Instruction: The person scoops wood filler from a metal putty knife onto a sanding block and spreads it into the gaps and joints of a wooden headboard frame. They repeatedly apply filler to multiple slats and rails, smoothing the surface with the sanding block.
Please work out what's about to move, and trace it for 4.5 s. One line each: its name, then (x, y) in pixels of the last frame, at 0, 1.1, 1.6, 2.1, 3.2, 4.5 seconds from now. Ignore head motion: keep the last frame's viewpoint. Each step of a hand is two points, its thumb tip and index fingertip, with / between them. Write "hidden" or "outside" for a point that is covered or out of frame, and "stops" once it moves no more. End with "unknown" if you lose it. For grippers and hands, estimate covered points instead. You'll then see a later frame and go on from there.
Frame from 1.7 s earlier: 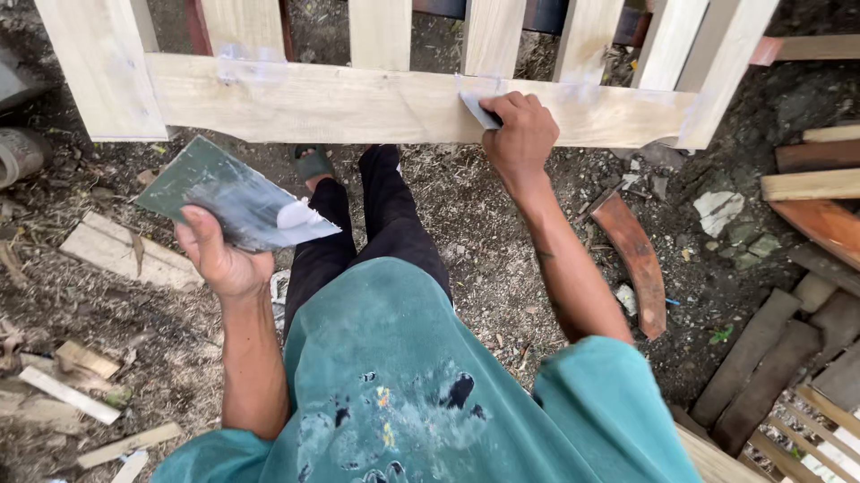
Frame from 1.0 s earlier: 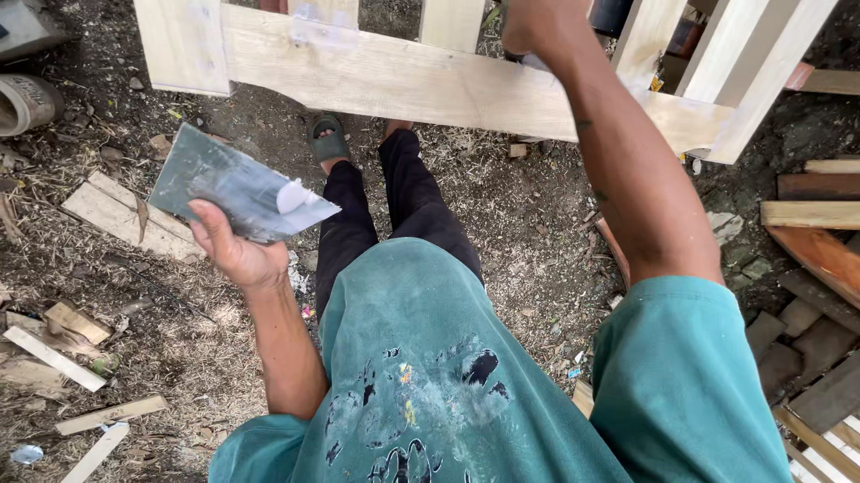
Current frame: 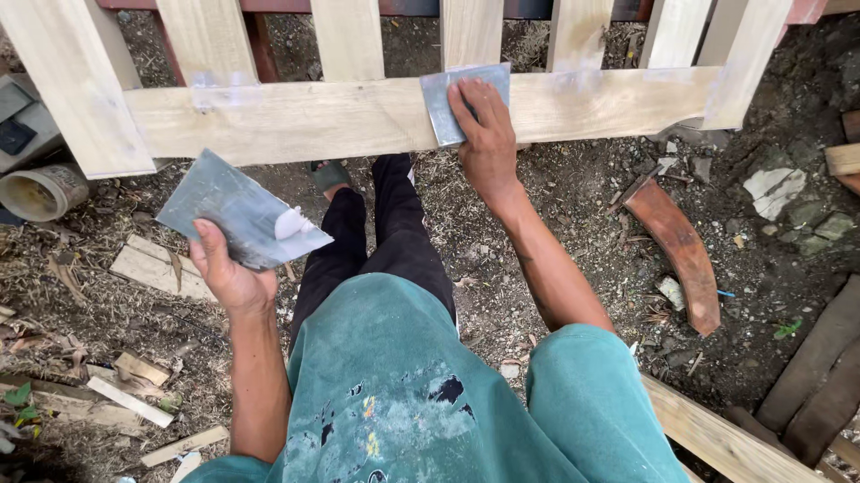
large metal putty plate with filler: (239, 213) (221, 242) (202, 239) (195, 271) (266, 239) (111, 227)
small metal scraper blade: (465, 102) (473, 109) (482, 65) (490, 26) (411, 216) (358, 166)
left hand: (199, 225)/(203, 196) (181, 252)/(189, 220) (167, 262)/(175, 228) (158, 294)/(163, 265) (220, 271)/(228, 220) (54, 263)/(70, 210)
right hand: (471, 124)/(452, 86) (471, 99)/(464, 98) unknown

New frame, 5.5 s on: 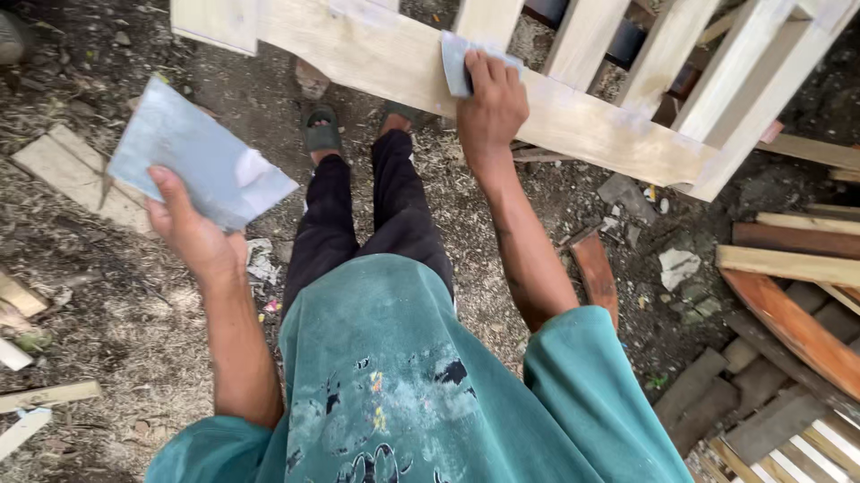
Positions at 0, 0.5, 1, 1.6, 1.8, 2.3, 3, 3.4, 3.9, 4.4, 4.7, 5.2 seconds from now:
large metal putty plate with filler: (195, 160) (210, 157) (204, 140) (221, 92) (172, 79) (134, 96) (412, 85) (624, 91) outside outside outside outside
small metal scraper blade: (476, 66) (469, 56) (476, 53) (466, 104) (388, 34) (361, 64) (485, 186) (697, 208) (661, 155) (643, 105) (645, 97) (599, 103)
left hand: (158, 183)/(165, 161) (167, 166)/(180, 144) (155, 150)/(171, 128) (168, 97)/(176, 72) (115, 90)/(128, 64) (69, 106)/(88, 80) (372, 74)/(389, 49) (621, 87)/(600, 75) outside outside outside outside
right hand: (481, 84)/(470, 56) (482, 71)/(474, 37) (501, 68)/(485, 50) (473, 110)/(455, 91) (419, 69)/(399, 28) (358, 80)/(344, 55) (462, 185)/(481, 174) (680, 204)/(709, 196) (666, 166)/(666, 148) (643, 123)/(648, 109) (641, 120)/(647, 101) (566, 106)/(615, 87)

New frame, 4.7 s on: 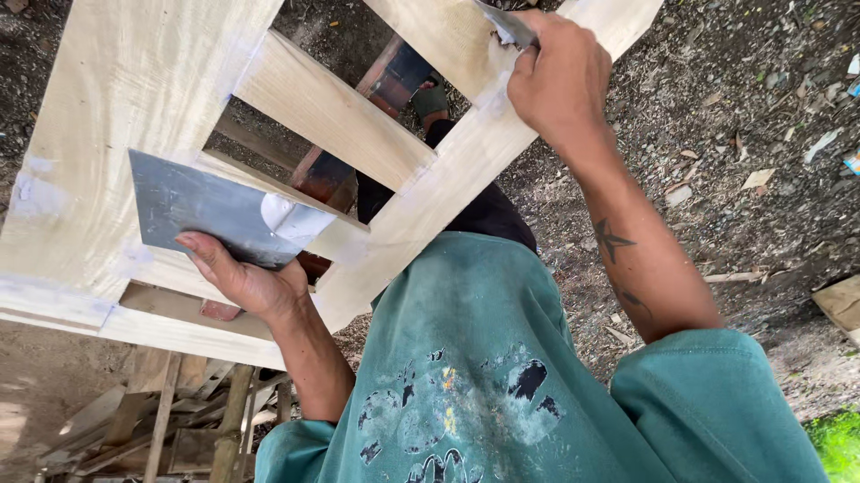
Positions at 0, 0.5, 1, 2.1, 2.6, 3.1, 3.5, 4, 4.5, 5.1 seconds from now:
large metal putty plate with filler: (222, 212) (217, 213) (182, 231) (316, 221) (317, 239) (271, 255) (258, 263) (242, 258) (278, 250) (418, 138)
small metal scraper blade: (508, 26) (482, 74) (559, 13) (579, 23) (507, 11) (515, 23) (486, 54) (460, 98) (505, 123) (642, 180)
left hand: (184, 246)/(182, 206) (176, 237)/(180, 202) (136, 266)/(140, 219) (304, 226)/(322, 199) (273, 240)/(310, 224) (240, 270)/(267, 235) (230, 275)/(271, 260) (209, 266)/(253, 264) (253, 246)/(267, 219) (384, 166)/(372, 127)
right hand: (531, 51)/(515, 23) (462, 115)/(474, 50) (573, 35)/(576, 21) (580, 29)/(569, 4) (525, 25)/(528, 21) (514, 44)/(504, 23) (487, 102)/(490, 45) (480, 131)/(466, 73) (536, 136)/(516, 110) (644, 209)/(642, 171)

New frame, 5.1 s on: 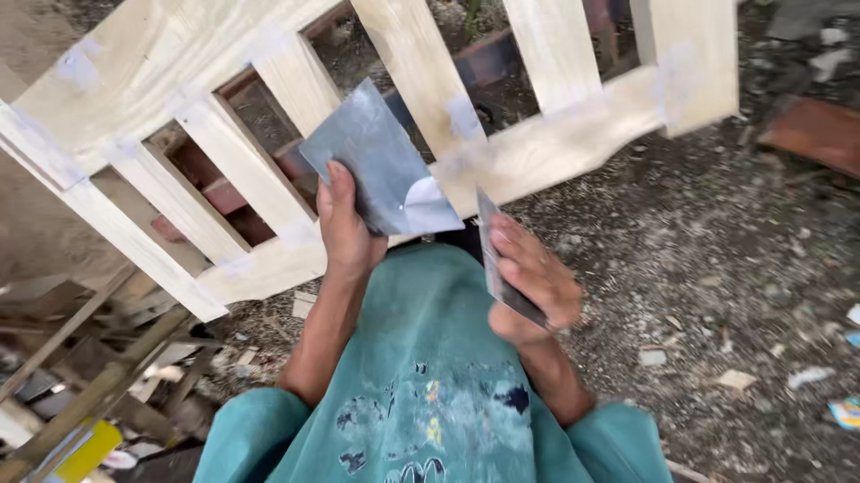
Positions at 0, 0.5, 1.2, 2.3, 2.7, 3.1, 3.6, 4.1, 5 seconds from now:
large metal putty plate with filler: (379, 164) (255, 281) (224, 201) (240, 222) (245, 224) (242, 231) (215, 221) (195, 226) (311, 192)
small metal scraper blade: (504, 266) (415, 330) (533, 192) (507, 88) (509, 95) (504, 94) (463, 103) (461, 114) (536, 293)
left hand: (334, 168)/(349, 138) (194, 312)/(222, 250) (164, 225)/(185, 168) (194, 252)/(212, 211) (199, 252)/(211, 212) (196, 260)/(211, 221) (177, 255)/(198, 221) (150, 245)/(180, 213) (268, 204)/(292, 170)
right hand: (497, 291)/(506, 257) (421, 316)/(393, 308) (533, 194)/(503, 175) (511, 87)/(504, 77) (512, 89)/(505, 80) (507, 95)/(501, 87) (451, 138)/(469, 90) (447, 141)/(458, 94) (528, 312)/(562, 280)

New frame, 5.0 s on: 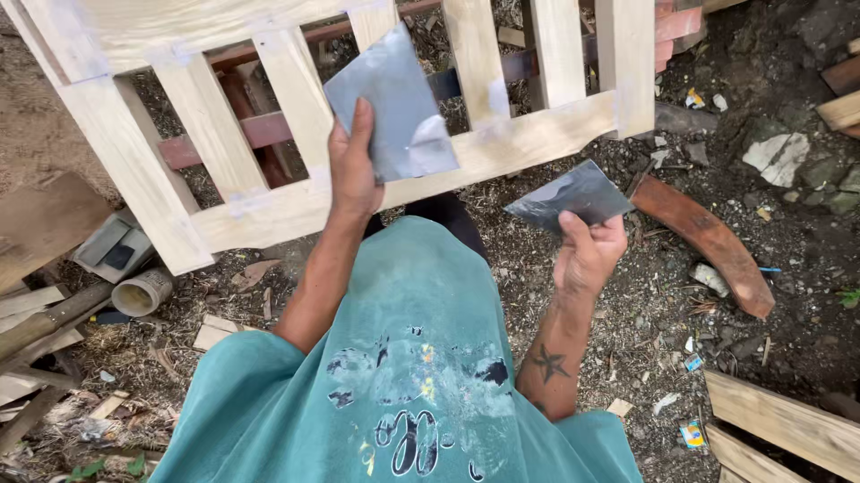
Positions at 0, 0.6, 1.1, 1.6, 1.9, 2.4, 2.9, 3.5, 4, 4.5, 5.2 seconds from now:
large metal putty plate with filler: (392, 110) (680, 146) (733, 59) (741, 17) outside outside outside outside outside outside outside
small metal scraper blade: (570, 201) (751, 212) (715, 190) (849, 77) (849, 13) outside outside outside outside outside outside
left hand: (360, 107)/(374, 93) (670, 171)/(649, 162) (722, 62)/(710, 62) (727, 9)/(712, 14) outside outside outside outside outside outside outside
right hand: (564, 215)/(589, 190) (730, 234)/(738, 214) (735, 195)/(721, 184) (850, 82)/(853, 58) outside outside outside outside outside outside outside

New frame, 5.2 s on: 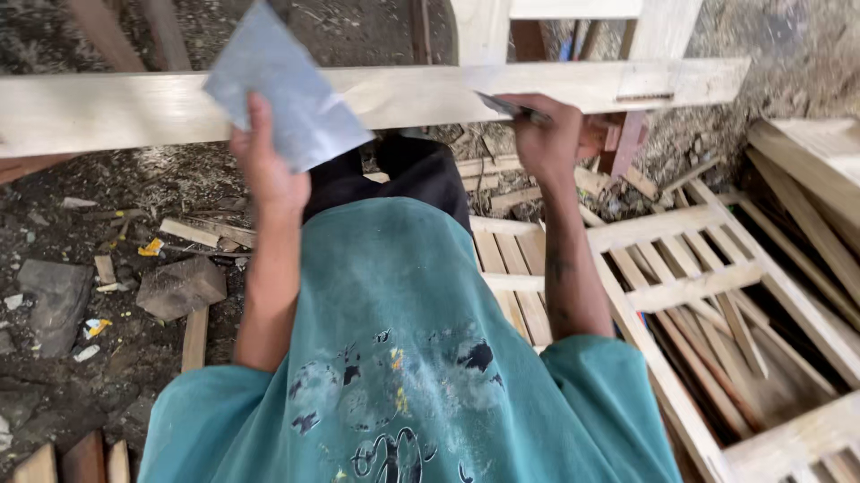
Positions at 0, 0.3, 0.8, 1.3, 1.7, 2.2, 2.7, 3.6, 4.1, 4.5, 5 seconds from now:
large metal putty plate with filler: (285, 91) (412, 66) (531, 54) (575, 13) (503, 48) (467, 79) (430, 80) (485, 72) (483, 79) (452, 96) (445, 110)
small metal scraper blade: (512, 109) (511, 156) (630, 145) (624, 138) (625, 83) (618, 103) (623, 108) (651, 91) (652, 91) (609, 81) (608, 77)
left hand: (262, 99)/(265, 72) (383, 84)/(392, 54) (518, 82)/(512, 66) (568, 8)/outside (499, 62)/(475, 30) (463, 111)/(424, 77) (431, 101)/(394, 83) (492, 82)/(455, 58) (485, 97)/(449, 72) (449, 116)/(428, 90) (441, 128)/(419, 105)
right hand: (520, 118)/(498, 101) (502, 162)/(507, 160) (616, 139)/(622, 123) (648, 139)/(630, 130) (616, 78)/(612, 68) (607, 114)/(607, 98) (605, 128)/(615, 105) (643, 113)/(644, 88) (648, 84)/(641, 79) (635, 51)/(622, 60) (624, 74)/(618, 62)

